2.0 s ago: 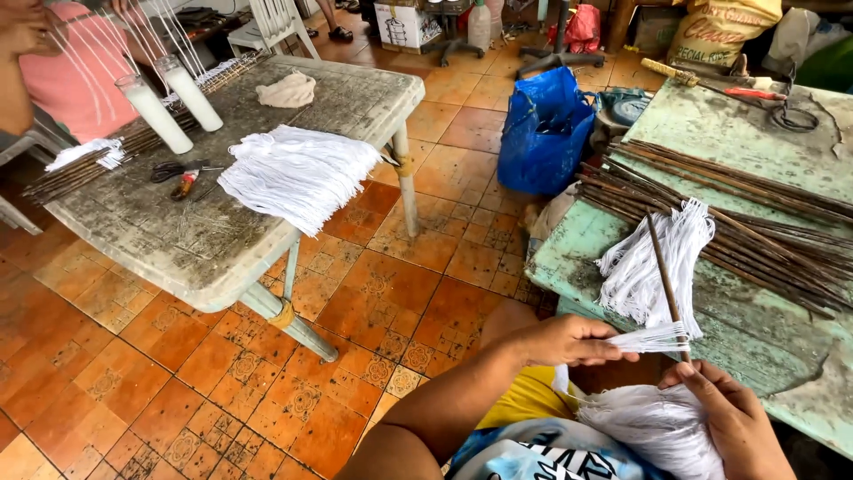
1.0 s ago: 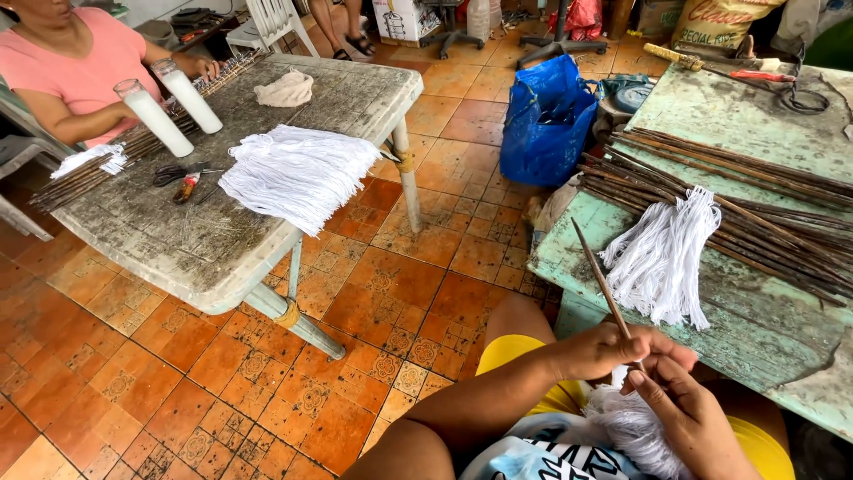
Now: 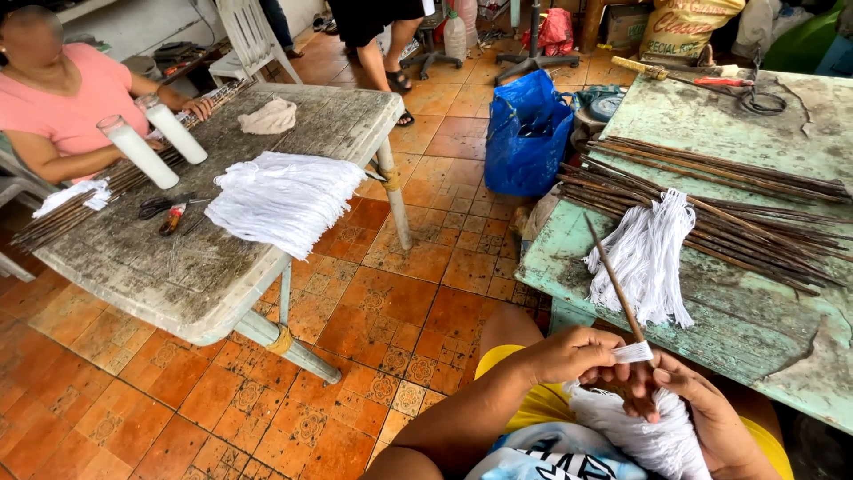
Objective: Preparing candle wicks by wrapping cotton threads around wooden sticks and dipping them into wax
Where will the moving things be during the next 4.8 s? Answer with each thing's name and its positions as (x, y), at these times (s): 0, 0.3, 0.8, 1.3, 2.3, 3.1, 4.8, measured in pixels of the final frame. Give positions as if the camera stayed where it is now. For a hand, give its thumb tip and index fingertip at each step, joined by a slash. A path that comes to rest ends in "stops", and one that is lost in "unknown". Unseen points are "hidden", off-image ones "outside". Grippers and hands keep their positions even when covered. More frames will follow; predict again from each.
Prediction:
pointed wooden stick: (621, 296) (631, 292) (644, 289) (652, 286) (655, 293) (597, 298) hidden
bunch of looped white cotton wicks: (640, 421) (637, 420) (637, 418) (638, 418) (636, 421) (604, 412) (614, 348)
left hand: (617, 358)/(624, 376) (616, 354)/(611, 370) (601, 346)/(597, 359) (503, 314)/(510, 328) (546, 337)/(556, 346) (633, 358)/(659, 352) (583, 346)/(593, 360)
right hand: (655, 374)/(630, 375) (666, 369)/(637, 322) (678, 370)/(652, 326) (682, 361)/(655, 322) (690, 361)/(653, 322) (641, 375)/(645, 356) unknown

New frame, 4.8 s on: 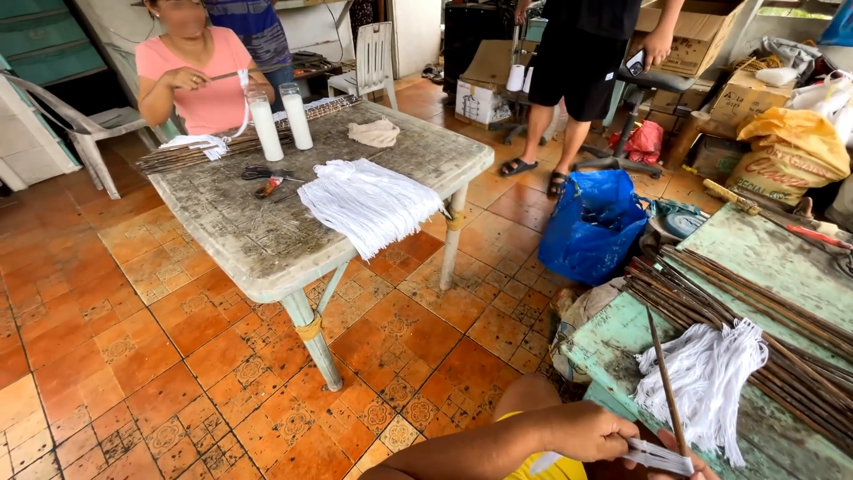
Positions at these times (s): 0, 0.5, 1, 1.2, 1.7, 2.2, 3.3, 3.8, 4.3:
pointed wooden stick: hidden hidden (676, 420) (648, 394) (668, 415) (664, 399) hidden hidden (640, 399)
bunch of looped white cotton wicks: (656, 457) (664, 444) outside outside outside (662, 466) hidden hidden (658, 477)
left hand: (622, 443)/(629, 463) (573, 396)/(574, 406) (616, 431)/(632, 401) outside/(712, 468) (659, 472)/outside (632, 462)/(651, 464) outside/(437, 344) outside (645, 468)/(683, 418)

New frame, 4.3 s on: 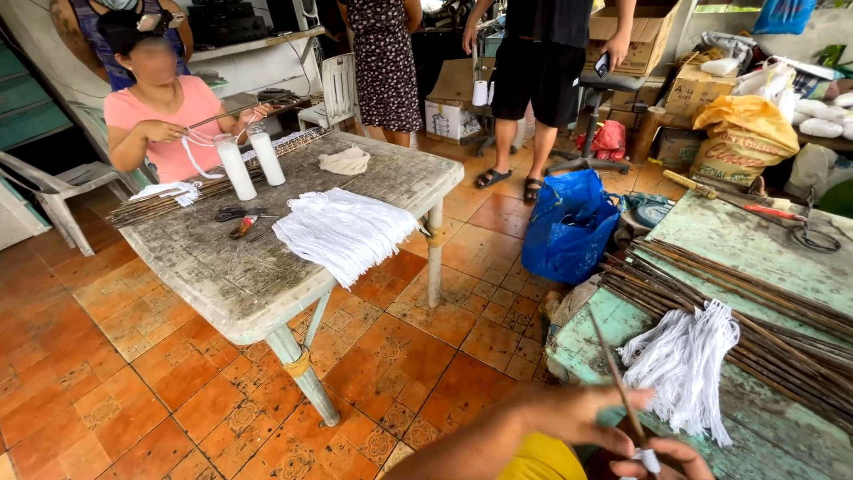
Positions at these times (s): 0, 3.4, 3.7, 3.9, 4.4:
pointed wooden stick: (620, 387) (586, 337) (591, 335) (601, 339) (630, 335)
bunch of looped white cotton wicks: (646, 461) (643, 450) (645, 460) (660, 450) (646, 451)
left hand: (620, 451)/(653, 398) (613, 343)/(620, 364) (625, 343)/(623, 362) (638, 352)/(639, 369) (665, 362)/(669, 373)

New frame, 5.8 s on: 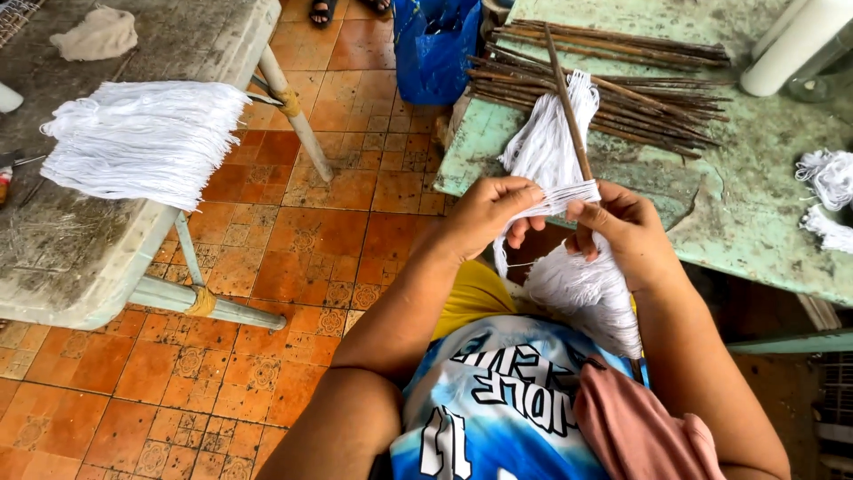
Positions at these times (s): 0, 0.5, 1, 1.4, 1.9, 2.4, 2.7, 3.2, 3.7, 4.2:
pointed wooden stick: (581, 157) (584, 152) (579, 130) (581, 138) (584, 141) (582, 149) (584, 150) (586, 144) (590, 143) (593, 140)
bunch of looped white cotton wicks: (584, 283) (580, 289) (564, 271) (571, 277) (579, 272) (579, 276) (580, 278) (582, 278) stops
left hand: (541, 193)/(547, 205) (550, 205)/(553, 217) (549, 200)/(555, 196) (540, 180)/(547, 180) (543, 188)/(550, 188) (547, 194)/(551, 193) (548, 196)/(550, 194) (560, 206)/(555, 202) (560, 198)/(556, 197) (557, 194)/(557, 199)
right hand: (569, 209)/(569, 206) (569, 206)/(572, 217) (570, 197)/(569, 202) (572, 189)/(568, 198) (572, 192)/(570, 193) (570, 204)/(571, 200) (569, 201)/(571, 198) (568, 205)/(576, 195) (572, 199)/(580, 190) (586, 192)/(588, 189)

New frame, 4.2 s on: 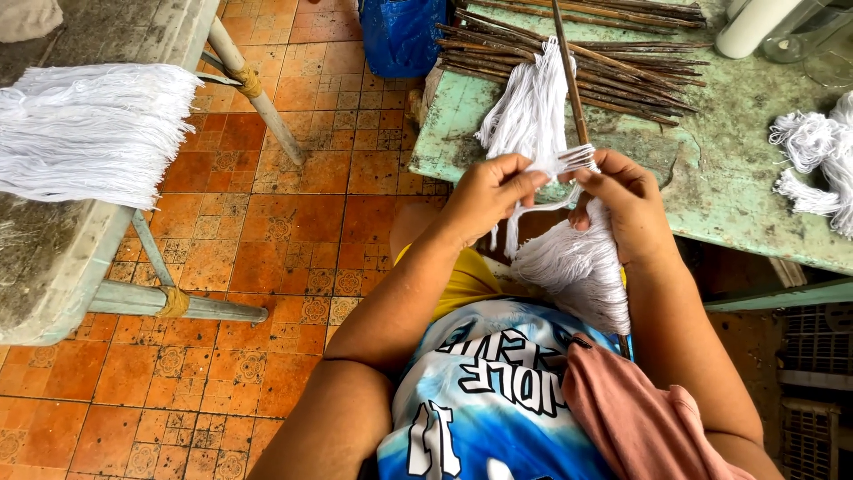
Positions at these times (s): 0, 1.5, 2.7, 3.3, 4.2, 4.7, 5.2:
pointed wooden stick: (578, 117) (579, 116) (568, 94) (573, 89) (509, 138) (532, 134) (560, 114)
bunch of looped white cotton wicks: (576, 263) (577, 265) (565, 257) (528, 169) (495, 262) (514, 258) (568, 186)
left hand: (542, 177)/(541, 182) (555, 188)/(545, 196) (546, 178)/(553, 161) (459, 197)/(472, 197) (546, 182)/(573, 173) (542, 194)/(549, 202) (547, 195)/(544, 203)
right hand: (572, 174)/(573, 170) (562, 181)/(572, 169) (575, 167)/(578, 155) (593, 157)/(576, 129) (543, 197)/(552, 140) (562, 188)/(555, 141) (562, 173)/(555, 154)

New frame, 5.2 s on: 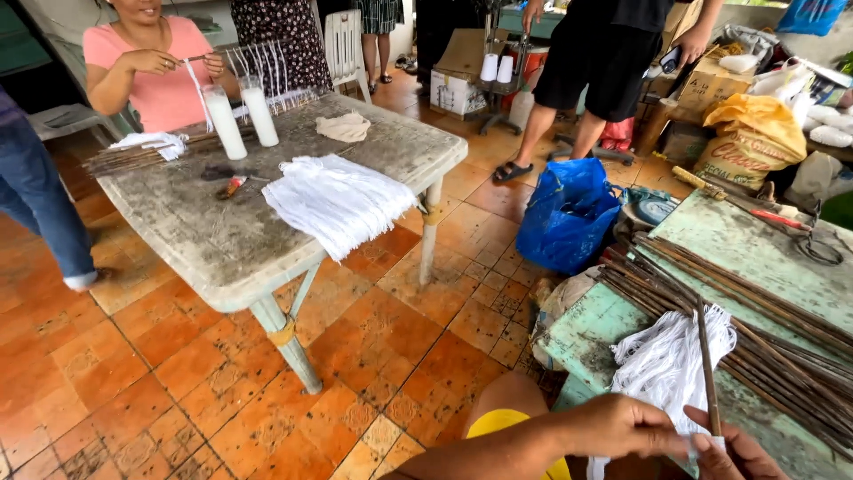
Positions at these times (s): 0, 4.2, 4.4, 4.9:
pointed wooden stick: (708, 380) (606, 321) (620, 330) (630, 347)
bunch of looped white cotton wicks: (700, 451) (630, 456) (628, 450) (597, 468)
left hand: (677, 446)/(669, 453) (638, 354)/(653, 389) (649, 364)/(662, 399) (652, 415)/(643, 415)

